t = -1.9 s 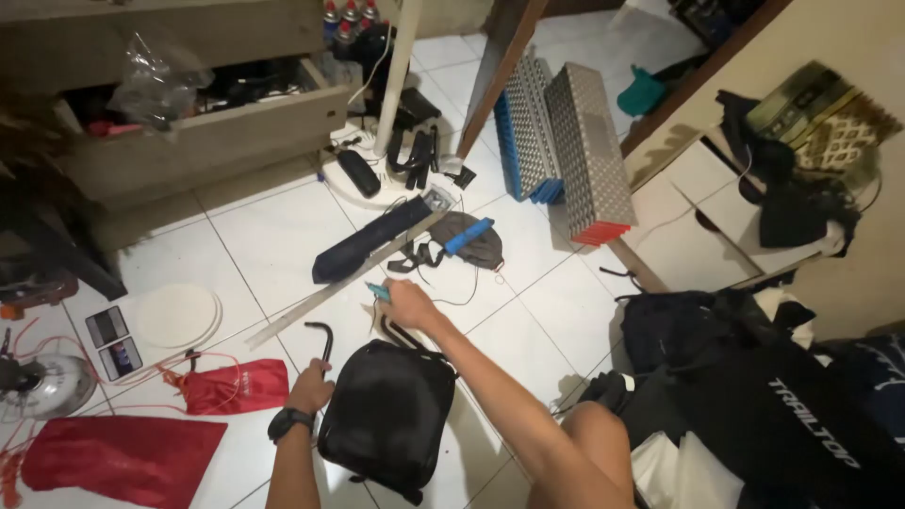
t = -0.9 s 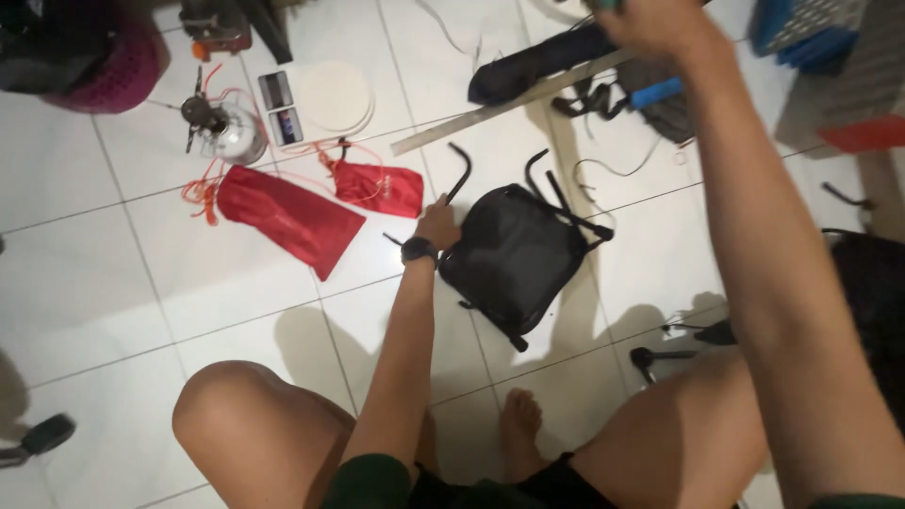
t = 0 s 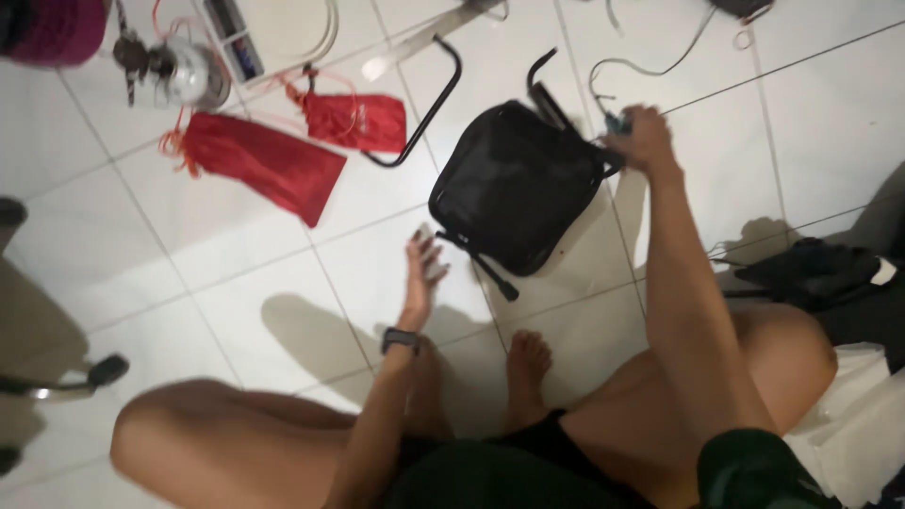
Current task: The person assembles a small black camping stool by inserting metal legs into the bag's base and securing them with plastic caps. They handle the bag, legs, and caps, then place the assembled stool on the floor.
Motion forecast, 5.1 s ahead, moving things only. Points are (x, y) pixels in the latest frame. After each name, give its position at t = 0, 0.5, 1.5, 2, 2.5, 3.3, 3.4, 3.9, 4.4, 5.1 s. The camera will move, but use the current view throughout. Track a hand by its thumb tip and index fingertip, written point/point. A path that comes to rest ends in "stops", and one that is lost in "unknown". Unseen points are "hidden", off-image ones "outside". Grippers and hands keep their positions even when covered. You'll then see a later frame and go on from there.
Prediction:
black zippered bag: (518, 187) (518, 187) (414, 231) (402, 239) stops
teal-handled pliers: (615, 124) (614, 142) (610, 175) stops
black pivoting stool leg pair: (481, 264) (486, 280) (357, 260) (364, 255) (364, 256) (364, 241) (366, 238) (365, 243) (370, 275) (351, 293)
black pivoting stool leg pair: (573, 130) (567, 157) (476, 183) (487, 180) (478, 187) (479, 177) (481, 175) (481, 185) (468, 220) (476, 225)
left hand: (409, 243)/(420, 230) (482, 256)/(461, 247) (336, 237)/(338, 233) (329, 259)/(350, 250) (367, 274)/(377, 271) (378, 253)/(369, 250) (381, 243)/(362, 250) (396, 278)/(386, 272) (376, 288)/(381, 282) (350, 299)/(371, 285)
right hand: (607, 134)/(628, 109) (569, 164)/(575, 158) (466, 192)/(480, 199) (506, 169)/(510, 165) (483, 212)/(492, 207) (472, 191)/(486, 178) (473, 191)/(488, 178) (475, 205)/(491, 192) (464, 238)/(473, 234) (476, 238)/(477, 237)

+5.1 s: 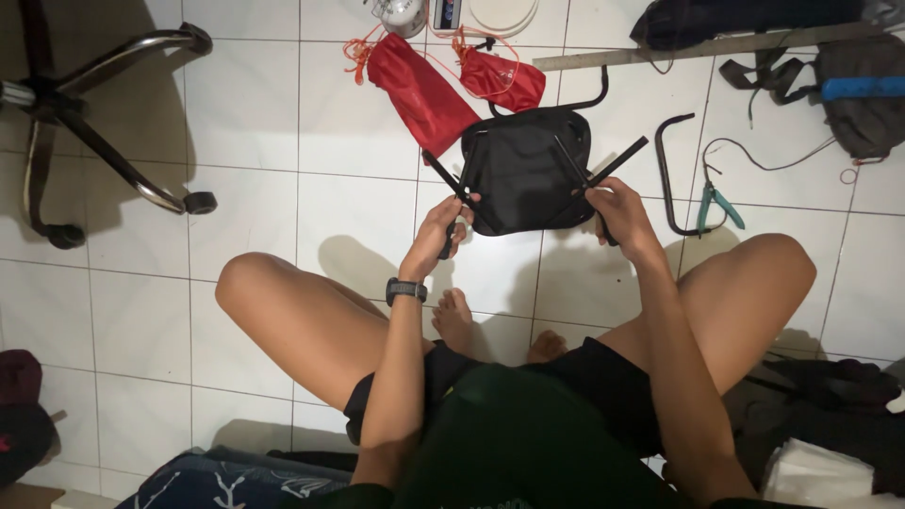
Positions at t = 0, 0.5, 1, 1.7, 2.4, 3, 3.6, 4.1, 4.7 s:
black zippered bag: (526, 173) (526, 173) (526, 173) (523, 166) (549, 151) (545, 156) (551, 157) (547, 160) (559, 155)
black pivoting stool leg pair: (461, 194) (463, 193) (500, 179) (600, 197) (619, 179) (622, 181) (620, 178) (621, 178) (643, 195)
black pivoting stool leg pair: (591, 182) (589, 183) (533, 175) (612, 193) (629, 176) (634, 179) (630, 178) (632, 176) (654, 195)
left hand: (457, 200)/(477, 197) (460, 199)/(478, 202) (502, 189)/(518, 191) (473, 150)/(476, 150) (488, 133)/(495, 106) (482, 152)/(491, 146) (478, 130)/(477, 126) (475, 152)/(483, 137) (490, 118)/(478, 103)
right hand: (590, 192)/(588, 193) (591, 191)/(585, 187) (532, 183)/(527, 177) (585, 211)/(593, 208) (600, 193)/(617, 192) (605, 196)/(621, 190) (607, 198)/(624, 192) (608, 199)/(625, 189) (615, 198)/(630, 206)

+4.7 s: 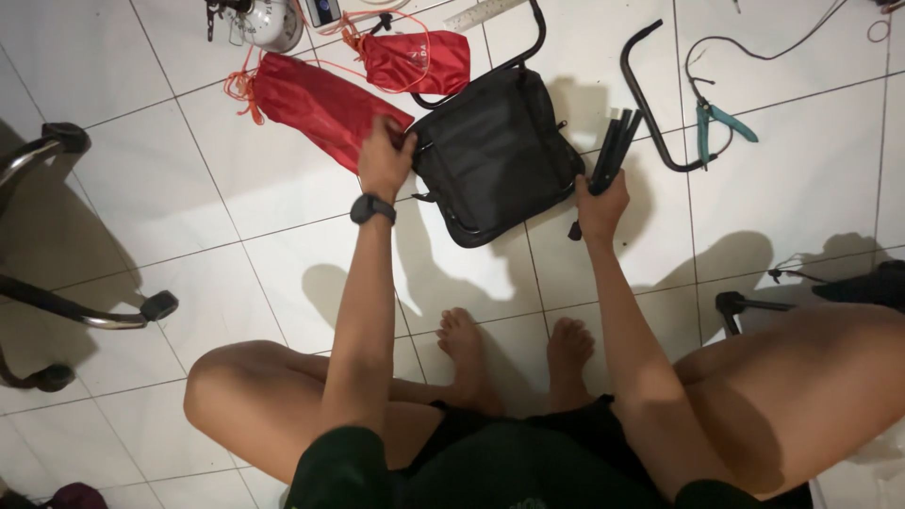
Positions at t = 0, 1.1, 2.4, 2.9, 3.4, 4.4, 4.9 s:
black zippered bag: (496, 156) (509, 191) (516, 177) (507, 184) (488, 179) stops
black pivoting stool leg pair: (604, 163) (585, 161) (550, 167) (544, 172) (531, 190) (503, 172) (511, 164)
black pivoting stool leg pair: (617, 158) (597, 156) (562, 169) (554, 173) (505, 198) stops
left hand: (413, 139)/(395, 128) (459, 202)/(443, 183) (497, 204)/(469, 174) (482, 205)/(457, 177) (480, 187)/(464, 168) (503, 220)/(496, 185) (490, 226)/(484, 183)
right hand: (576, 175)/(595, 179) (558, 181)/(574, 182) (534, 202)/(565, 176) (539, 205)/(553, 192) (547, 201)/(549, 192) (510, 193)/(509, 178) (504, 178)/(505, 179)

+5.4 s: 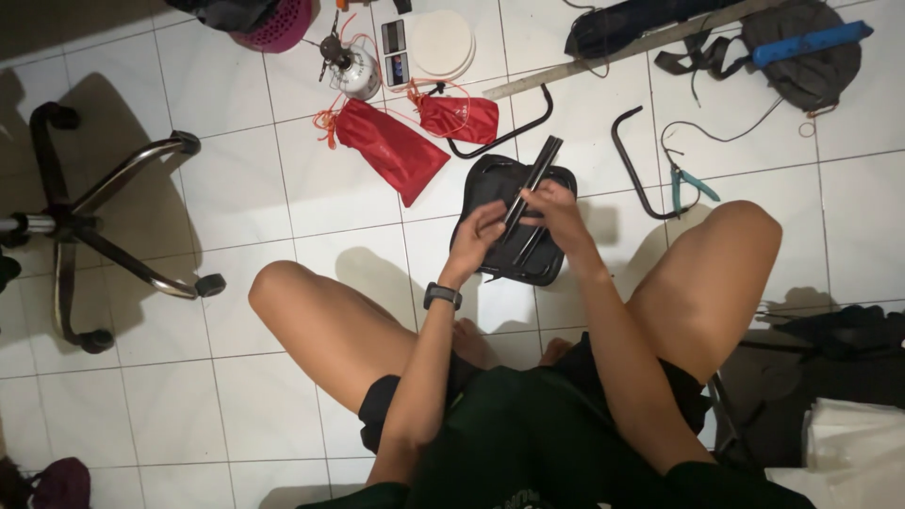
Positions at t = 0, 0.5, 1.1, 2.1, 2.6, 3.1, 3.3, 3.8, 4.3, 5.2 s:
black pivoting stool leg pair: (529, 188) (452, 183) (376, 34) outside (397, 26) (480, 189) (486, 195) stops
clear plastic bag: hidden hidden outside outside outside outside outside (505, 99) (512, 107) (505, 116)
black plastic leg cap: hidden hidden hidden hidden hidden hidden outside (477, 136) (478, 117) (509, 104)
black plastic leg cap: hidden hidden hidden hidden hidden hidden outside (466, 131) (470, 106) (491, 130)
left hand: (502, 226)/(502, 204) (462, 211)/(465, 212) (390, 83)/(396, 85) (391, 20)/(399, 24) (407, 70)/(414, 75) (476, 218)/(465, 205) (470, 176)/(447, 160) (465, 128)/(466, 117) (456, 110)/(461, 93) (470, 115)/(470, 112)
right hand: (525, 190)/(526, 189) (501, 186)/(498, 184) (491, 43)/(486, 40) outside outside unknown

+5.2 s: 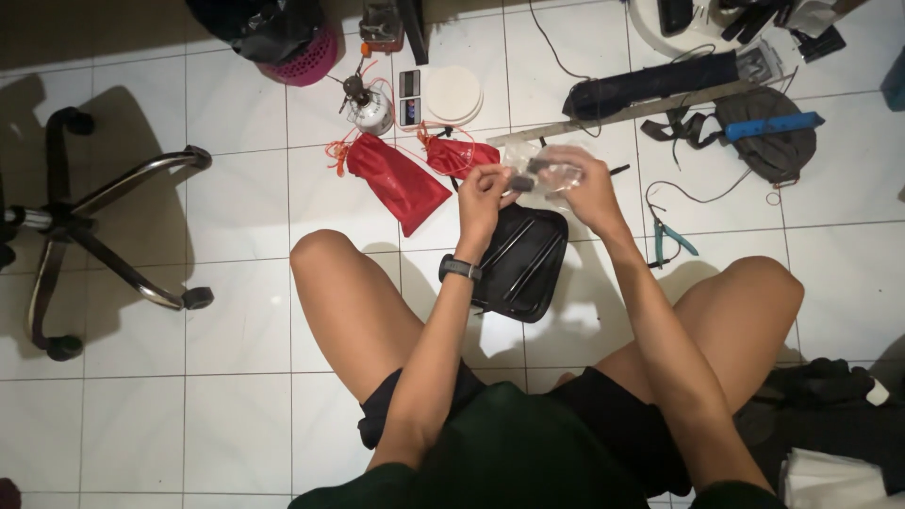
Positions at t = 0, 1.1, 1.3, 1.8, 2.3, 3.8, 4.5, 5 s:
black zippered bag: (518, 263) (518, 263) (518, 263) (518, 263) (518, 263) (518, 263) (528, 275) (541, 246)
clear plastic bag: (537, 173) (538, 147) (543, 140) (543, 150) (543, 171) outside hidden hidden
black plastic leg cap: (539, 165) (600, 179) (612, 173) (601, 190) hidden (566, 28) (574, 266) (553, 301)
black plastic leg cap: (522, 184) (501, 163) (508, 157) (519, 168) (529, 181) (570, 37) hidden hidden
left hand: (505, 172)/(505, 170) (486, 152)/(485, 149) (497, 154)/(489, 145) (505, 157)/(497, 158) (512, 173)/(500, 171) (458, 250)/(461, 249) (487, 287)/(491, 284) (501, 299)/(495, 279)
right hand: (543, 176)/(543, 160) (562, 171)/(579, 163) (576, 157)/(585, 157) (593, 154)/(563, 165) (554, 185)/(541, 176) outside/(552, 16) (574, 248)/(567, 267) (555, 286)/(545, 299)

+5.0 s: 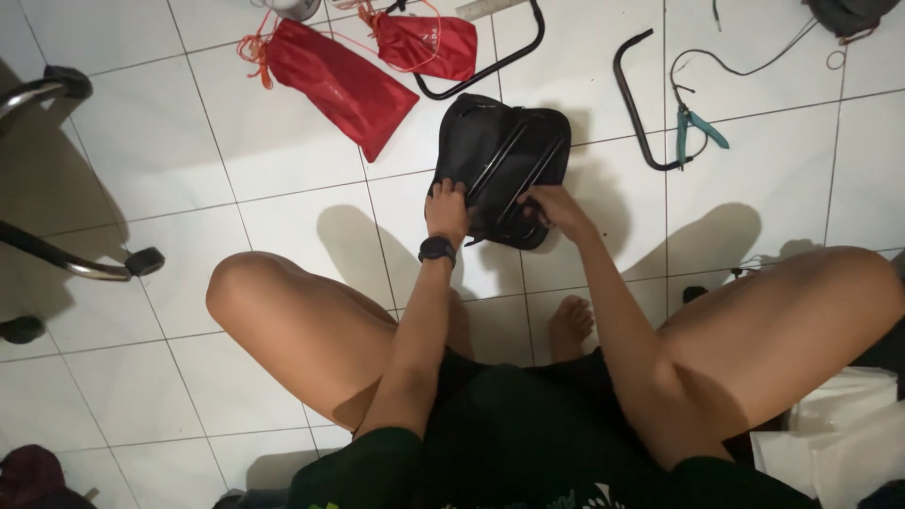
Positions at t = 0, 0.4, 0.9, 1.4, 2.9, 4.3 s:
black pivoting stool leg pair: (495, 160) (503, 162) (505, 60) (487, 39) (489, 59) (389, 193)
black plastic leg cap: (530, 206) (514, 208) (561, 118) (575, 94) (557, 108) (399, 162)
black plastic leg cap: hidden hidden (575, 130) (596, 116) (592, 117) hidden
left hand: (473, 211)/(463, 190) (495, 206)/(476, 204) (522, 142)/(516, 113) (512, 99)/(503, 69) (505, 57)/(495, 82) (406, 190)/(390, 191)
right hand: (531, 189)/(522, 204) (522, 207)/(509, 204) (545, 134)/(544, 115) (565, 108)/(583, 46) (549, 127)/(548, 93) (432, 145)/(423, 131)

